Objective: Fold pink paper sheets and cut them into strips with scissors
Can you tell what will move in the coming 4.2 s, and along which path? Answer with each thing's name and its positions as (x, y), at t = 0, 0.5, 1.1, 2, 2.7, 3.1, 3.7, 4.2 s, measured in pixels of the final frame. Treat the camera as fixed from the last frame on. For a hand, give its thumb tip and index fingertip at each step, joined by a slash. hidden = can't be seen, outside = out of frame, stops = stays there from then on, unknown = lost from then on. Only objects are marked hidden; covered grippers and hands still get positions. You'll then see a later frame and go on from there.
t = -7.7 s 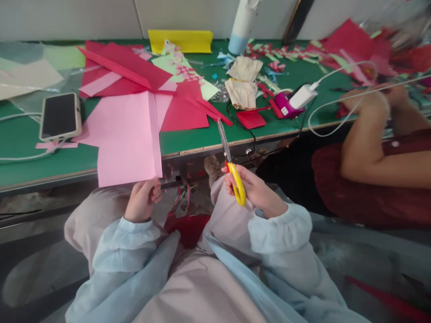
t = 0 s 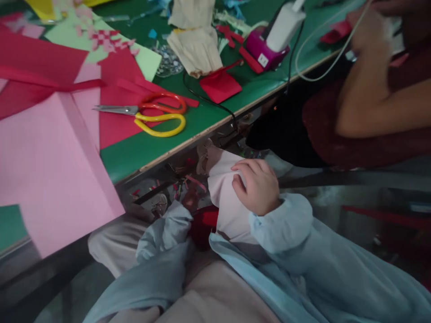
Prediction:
pink paper strip: hidden (179, 194) (120, 233) (72, 166) (69, 169) (30, 172) (62, 181) (77, 181)
left hand: (202, 190)/(202, 184) (181, 229)/(185, 210) (85, 252)/(109, 220) (28, 141)/(42, 160) outside outside (6, 146)/(13, 164) (35, 148)/(54, 163)
right hand: (237, 176)/(233, 171) (211, 171)/(209, 174) (74, 244)/(106, 218) (58, 184)/(93, 177) (109, 189)/(111, 179) (127, 187)/(121, 178) (98, 185)/(104, 178) (86, 185)/(100, 180)

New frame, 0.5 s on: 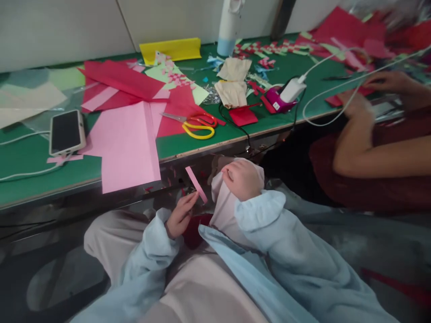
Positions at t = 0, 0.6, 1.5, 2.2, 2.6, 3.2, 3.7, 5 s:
pink paper strip: (196, 184) (175, 172) (152, 138) (147, 140) (128, 136) (140, 146) (147, 148) (154, 154)
left hand: (189, 213)/(198, 196) (151, 180)/(163, 171) (141, 120)/(138, 131) (107, 110)/(107, 119) (82, 110)/(85, 120) (128, 120)/(124, 130) (141, 124)/(139, 135) (155, 148)/(151, 152)
right hand: (225, 170)/(223, 174) (161, 164)/(167, 165) (147, 143)/(157, 148) (165, 156)/(165, 152) (173, 159)/(169, 154) (159, 153)/(159, 152) (151, 152)/(156, 153) (158, 149)/(159, 150)

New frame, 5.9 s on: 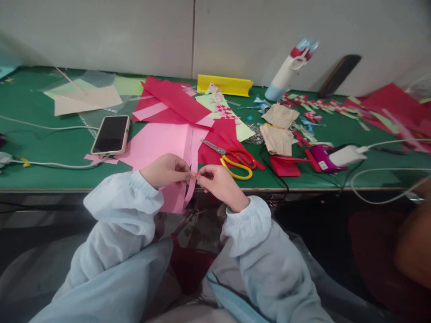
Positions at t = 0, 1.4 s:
pink paper strip: (191, 187) (210, 166)
left hand: (201, 181)/(190, 181) (190, 186)/(192, 181)
right hand: (196, 178)/(197, 181) (238, 138)/(237, 144)

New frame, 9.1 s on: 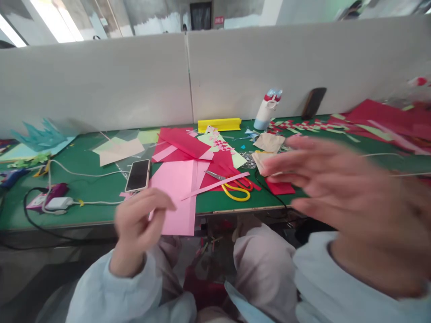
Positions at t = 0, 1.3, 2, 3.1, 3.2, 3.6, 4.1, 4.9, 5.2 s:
pink paper strip: (215, 185) (214, 184) (210, 198) (196, 189) (196, 188) (195, 185) (196, 186) (194, 184) (191, 181)

